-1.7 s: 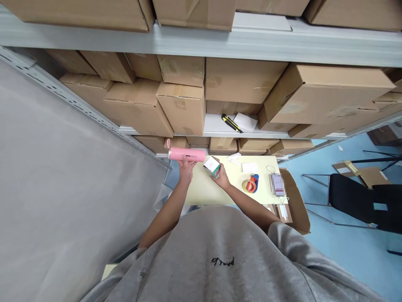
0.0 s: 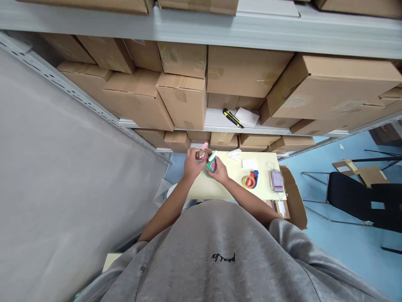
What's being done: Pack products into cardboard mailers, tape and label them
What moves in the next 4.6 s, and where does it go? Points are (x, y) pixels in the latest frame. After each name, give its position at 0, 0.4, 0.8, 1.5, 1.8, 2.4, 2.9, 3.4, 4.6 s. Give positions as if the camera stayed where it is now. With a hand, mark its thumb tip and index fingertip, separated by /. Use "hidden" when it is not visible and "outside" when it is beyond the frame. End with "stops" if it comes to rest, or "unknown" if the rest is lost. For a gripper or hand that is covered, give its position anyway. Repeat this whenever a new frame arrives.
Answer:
green and white product box: (210, 165) (210, 166) (209, 164) (211, 158) (211, 156) (211, 158) (209, 159) stops
left hand: (206, 159)/(202, 153) (212, 161)/(208, 149) (212, 163)/(205, 152) (216, 182)/(204, 154) (214, 177)/(210, 165) (201, 163)/(206, 164) (200, 165)/(202, 164) stops
right hand: (207, 170)/(210, 158) (208, 166)/(212, 156) (208, 167)/(213, 150) (212, 155)/(219, 141) (212, 155)/(219, 139) (210, 161)/(222, 147) (208, 158)/(216, 140) (208, 158)/(216, 145) unknown

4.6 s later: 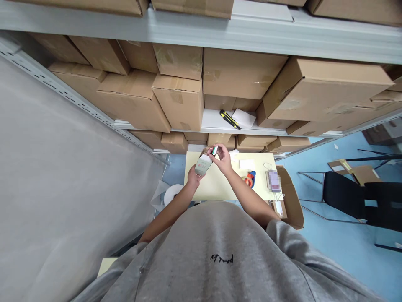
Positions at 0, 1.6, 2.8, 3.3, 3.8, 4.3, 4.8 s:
green and white product box: (205, 162) (206, 167) (206, 170) (203, 167) stops

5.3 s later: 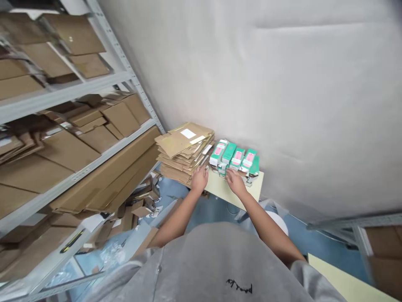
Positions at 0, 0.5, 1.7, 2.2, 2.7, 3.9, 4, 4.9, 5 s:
brown cardboard mailer: (186, 138) (183, 135) (183, 138) (226, 151) (325, 250) outside outside outside outside
left hand: (207, 172)/(207, 166) (174, 149)/(167, 149) (160, 137)/(161, 136) (204, 143)/(206, 139) (294, 218)/(298, 206) outside outside unknown
right hand: (227, 176)/(224, 171) (190, 147)/(188, 143) (196, 130)/(205, 126) (246, 154)/(259, 156) outside outside outside outside outside

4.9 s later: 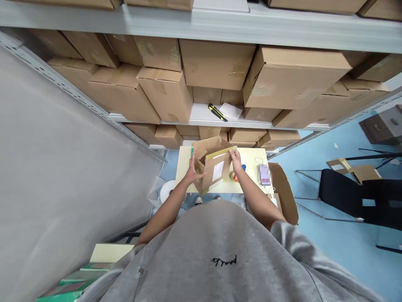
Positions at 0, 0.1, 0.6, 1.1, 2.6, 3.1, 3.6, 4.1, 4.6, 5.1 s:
right hand: (231, 150)/(228, 151) (232, 152)/(230, 152) (231, 158)/(229, 155) (227, 162)/(230, 155) (228, 164)/(233, 149) (225, 166)/(222, 157) (224, 168)/(225, 158) (225, 168)/(230, 158) (228, 163)/(230, 164) (228, 165)/(231, 167)

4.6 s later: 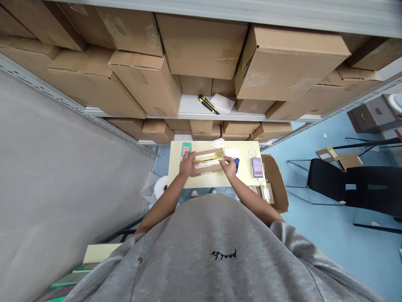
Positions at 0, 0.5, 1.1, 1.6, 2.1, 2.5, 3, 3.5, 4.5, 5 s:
blue and orange tape dispenser: (236, 165) (236, 165) (236, 165) (236, 165) (236, 165) (236, 165) (235, 166) (235, 167) (216, 157) (204, 160)
left hand: (200, 160)/(196, 152) (200, 162)/(196, 152) (200, 160)/(194, 152) (196, 159)/(188, 150) (194, 158)/(188, 154) (204, 163)/(200, 152) (206, 163)/(203, 153) (203, 165)/(202, 157) (205, 157)/(204, 160) (192, 161)/(189, 164)
right hand: (221, 158)/(223, 159) (221, 160)/(224, 162) (220, 161)/(224, 164) (218, 165)/(216, 154) stops

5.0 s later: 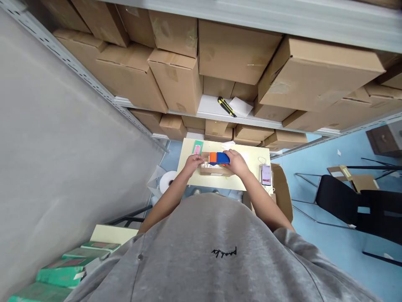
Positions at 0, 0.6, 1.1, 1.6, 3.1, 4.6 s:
blue and orange tape dispenser: (219, 159) (223, 157) (223, 158) (223, 157) (227, 159) (243, 164)
left hand: (206, 159)/(202, 161) (199, 159)/(195, 163) (200, 159)/(199, 163) (201, 159)/(200, 163) (216, 178)/(217, 153) (210, 177)/(214, 156)
right hand: (225, 162)/(221, 154) (227, 164)/(225, 153) (222, 163)/(225, 153) (223, 163)/(226, 153) (225, 165)/(228, 155) (239, 170)/(240, 158)

